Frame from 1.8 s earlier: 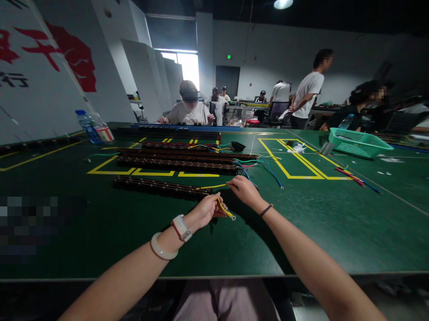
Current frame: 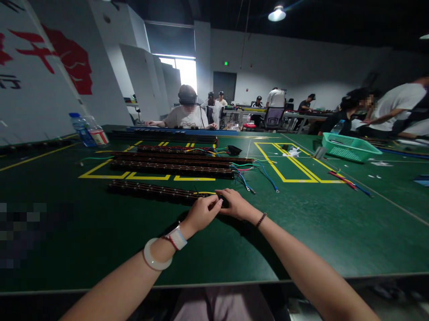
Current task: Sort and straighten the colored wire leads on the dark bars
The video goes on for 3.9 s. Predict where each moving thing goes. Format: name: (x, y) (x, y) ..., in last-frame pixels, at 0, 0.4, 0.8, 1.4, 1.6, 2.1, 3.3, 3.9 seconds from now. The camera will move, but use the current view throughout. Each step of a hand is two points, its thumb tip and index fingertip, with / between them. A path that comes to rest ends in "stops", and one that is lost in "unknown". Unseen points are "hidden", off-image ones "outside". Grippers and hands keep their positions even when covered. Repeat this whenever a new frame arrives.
left hand: (222, 202)/(216, 212) (223, 200)/(223, 214) (221, 198)/(225, 217) (216, 199)/(222, 203) (216, 199)/(222, 204) (217, 198)/(223, 203) (222, 204)/(222, 213) (222, 204)/(214, 214)
right hand: (217, 210)/(215, 192) (223, 201)/(224, 202) (224, 201)/(223, 201) (217, 201)/(221, 203) (219, 203)/(221, 200) (223, 200)/(221, 201) (226, 189)/(225, 185) (221, 195)/(226, 195)

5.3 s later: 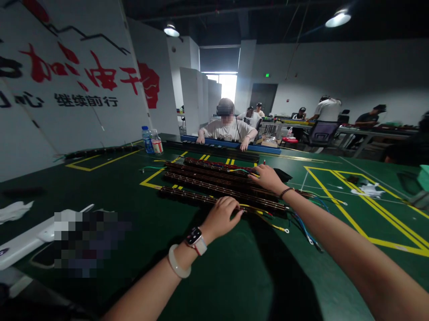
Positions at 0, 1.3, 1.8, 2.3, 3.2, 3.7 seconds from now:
dark bar with yellow leads: (203, 200) (205, 199) (209, 199) (211, 199) (247, 234) (315, 276)
dark bar with red and blue leads: (218, 192) (216, 194) (217, 194) (220, 194) (257, 229) (324, 271)
bundle of dark bars with colored leads: (227, 177) (226, 179) (228, 175) (230, 176) (279, 213) (385, 270)
left hand: (243, 214)/(240, 212) (215, 205)/(215, 183) (216, 203)/(217, 185) (218, 207)/(219, 187) (269, 253)/(264, 215) outside/(345, 264)
right hand: (248, 176)/(252, 171) (224, 172)/(224, 171) unknown

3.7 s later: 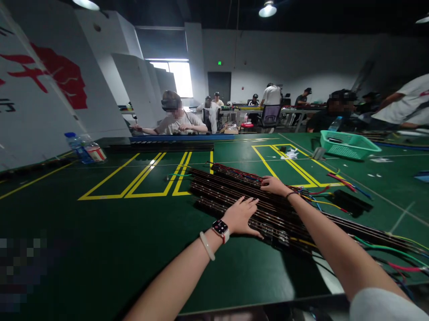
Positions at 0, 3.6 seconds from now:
dark bar with yellow leads: (241, 223) (280, 183)
dark bar with red and blue leads: (253, 218) (300, 185)
bundle of dark bars with colored leads: (275, 203) (256, 180)
left hand: (263, 240)/(259, 208) (171, 200)/(175, 190)
right hand: (261, 188)/(261, 188) (292, 183)/(298, 184)

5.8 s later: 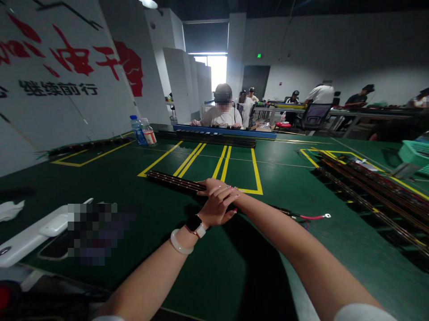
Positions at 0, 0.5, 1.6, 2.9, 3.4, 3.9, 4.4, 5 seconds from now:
dark bar with red and blue leads: (234, 187) (200, 190) (192, 193) (194, 196) (198, 197) (195, 197) stops
left hand: (235, 212)/(237, 196) (232, 202)/(232, 191) (225, 188)/(218, 192) (282, 218)/(282, 223) (284, 221)/(285, 228) (284, 221)/(288, 228) (280, 222)/(288, 234) (281, 224)/(289, 232)

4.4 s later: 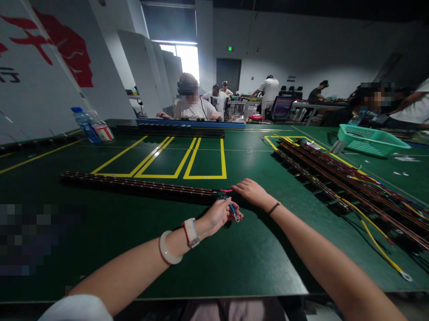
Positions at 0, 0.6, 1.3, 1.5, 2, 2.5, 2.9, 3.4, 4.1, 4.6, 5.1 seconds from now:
left hand: (231, 198)/(237, 207) (232, 200)/(239, 206) (234, 198)/(230, 224) (231, 198)/(229, 226) (232, 204)/(237, 212) (230, 199)/(234, 201) (230, 201)/(233, 206) (227, 201)/(232, 211) (229, 207)/(231, 220) (227, 205)/(227, 218) (225, 193)/(225, 220)
right hand: (238, 192)/(232, 188) (241, 194)/(236, 191) (234, 201)/(231, 188) (230, 215)/(230, 188) (234, 203)/(235, 200) (234, 206)/(231, 206) (231, 207)/(229, 206) (233, 192)/(225, 190) (238, 198)/(234, 196) (240, 192)/(235, 189) (227, 222)/(228, 190)

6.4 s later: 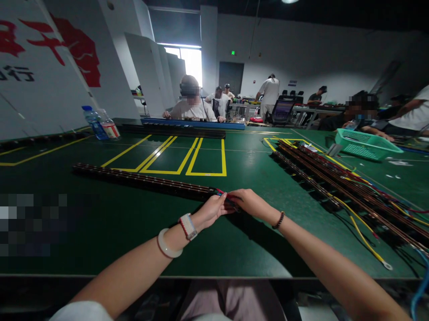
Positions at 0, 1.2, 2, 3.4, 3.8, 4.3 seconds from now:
right hand: (232, 199)/(226, 198) (236, 192)/(231, 190) (227, 213)/(228, 187) (232, 199)/(231, 201) (235, 184)/(232, 185) (238, 188)/(233, 183)

